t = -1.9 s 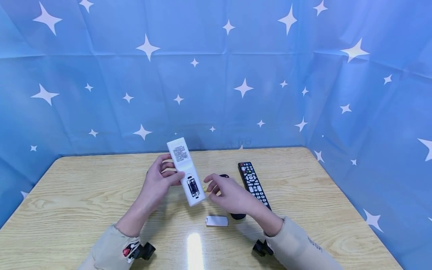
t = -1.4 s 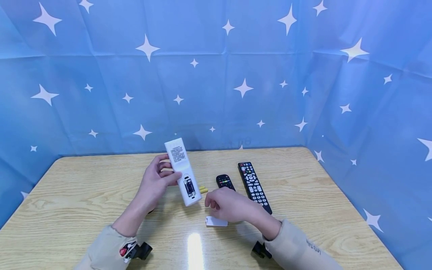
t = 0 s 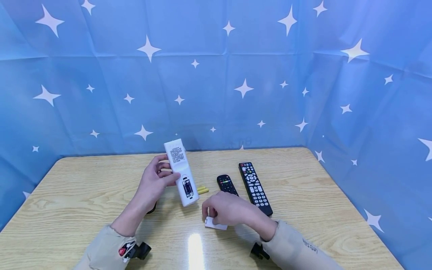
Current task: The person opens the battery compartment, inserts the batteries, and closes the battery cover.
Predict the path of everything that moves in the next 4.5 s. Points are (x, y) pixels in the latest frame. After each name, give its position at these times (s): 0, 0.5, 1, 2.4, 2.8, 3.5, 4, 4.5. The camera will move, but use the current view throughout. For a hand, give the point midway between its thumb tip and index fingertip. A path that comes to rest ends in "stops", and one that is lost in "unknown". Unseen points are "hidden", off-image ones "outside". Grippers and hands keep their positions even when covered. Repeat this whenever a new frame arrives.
white remote control: (182, 173) (183, 173) (183, 173) (189, 176) stops
white battery cover: (215, 224) (212, 219) (203, 212) (198, 196) (198, 196) (197, 193) stops
left hand: (180, 165) (181, 166) (182, 166) (189, 170) stops
right hand: (215, 222) (213, 215) (205, 207) (203, 192) (203, 191) (203, 189) (205, 183) (205, 180)

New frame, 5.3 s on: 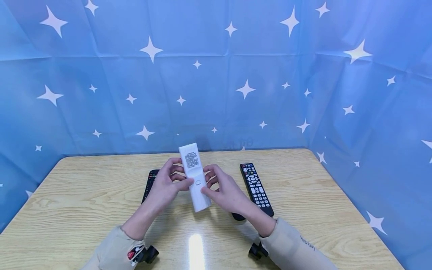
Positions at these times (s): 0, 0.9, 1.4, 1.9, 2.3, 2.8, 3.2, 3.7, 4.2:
white remote control: (194, 176) (194, 175) (193, 176) (192, 177) (190, 180) (182, 188) (178, 195) stops
left hand: (195, 171) (194, 169) (195, 168) (194, 166) (192, 168) (188, 176) (185, 183) stops
right hand: (207, 181) (203, 188) (203, 187) (201, 189) (203, 192) (210, 198) (213, 196) (215, 193) (215, 192)

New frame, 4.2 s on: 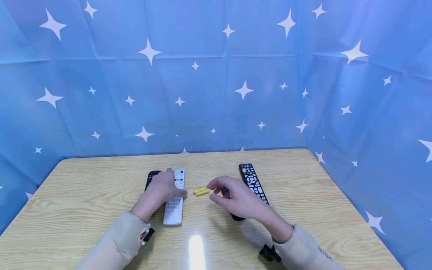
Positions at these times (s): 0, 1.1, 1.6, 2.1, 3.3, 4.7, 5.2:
rounded black remote control: (150, 179) (150, 179) (153, 196) (151, 196) (164, 188) (190, 188) (192, 185)
left hand: (182, 183) (159, 179) (159, 181) (158, 184) (175, 169) (193, 169) (192, 166)
right hand: (214, 193) (215, 193) (216, 195) (216, 196) (211, 200) (202, 206) (199, 201)

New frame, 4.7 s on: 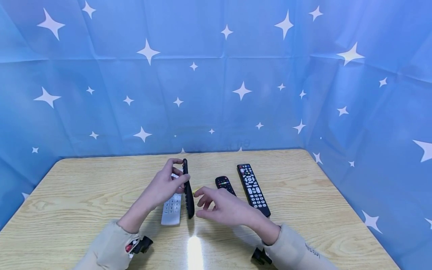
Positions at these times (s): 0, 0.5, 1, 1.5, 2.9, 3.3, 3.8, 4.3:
right hand: (200, 206) (197, 201) (198, 198) (198, 199) (202, 203) (202, 203) (203, 196) (205, 195)

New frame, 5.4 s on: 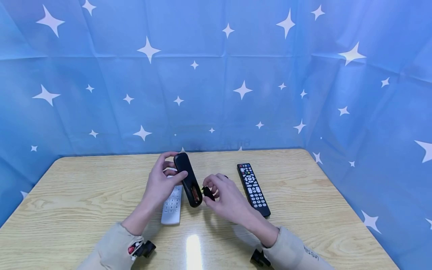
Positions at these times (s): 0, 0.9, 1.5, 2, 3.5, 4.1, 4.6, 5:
rounded black remote control: (188, 179) (179, 172) (178, 173) (177, 174) (179, 177) (180, 177) stops
black battery cover: (209, 194) (207, 214) (206, 214) (211, 218) stops
left hand: (188, 163) (178, 157) (177, 158) (177, 158) (179, 161) (180, 161) stops
right hand: (209, 194) (209, 217) (204, 215) (205, 199) (207, 203) (206, 202) (204, 196) (201, 191)

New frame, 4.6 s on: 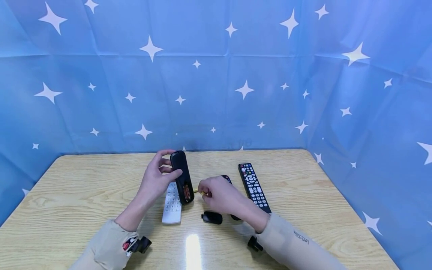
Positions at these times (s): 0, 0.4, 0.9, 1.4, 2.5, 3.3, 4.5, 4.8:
rounded black remote control: (182, 177) (183, 179) (185, 179) (186, 180) (189, 180) (190, 178) stops
yellow battery: (204, 194) (200, 188) (198, 188) (194, 192) (195, 195) (196, 193) (198, 195) (198, 196)
right hand: (206, 196) (202, 190) (201, 190) (198, 191) (199, 189) (200, 182) (199, 186) (200, 186)

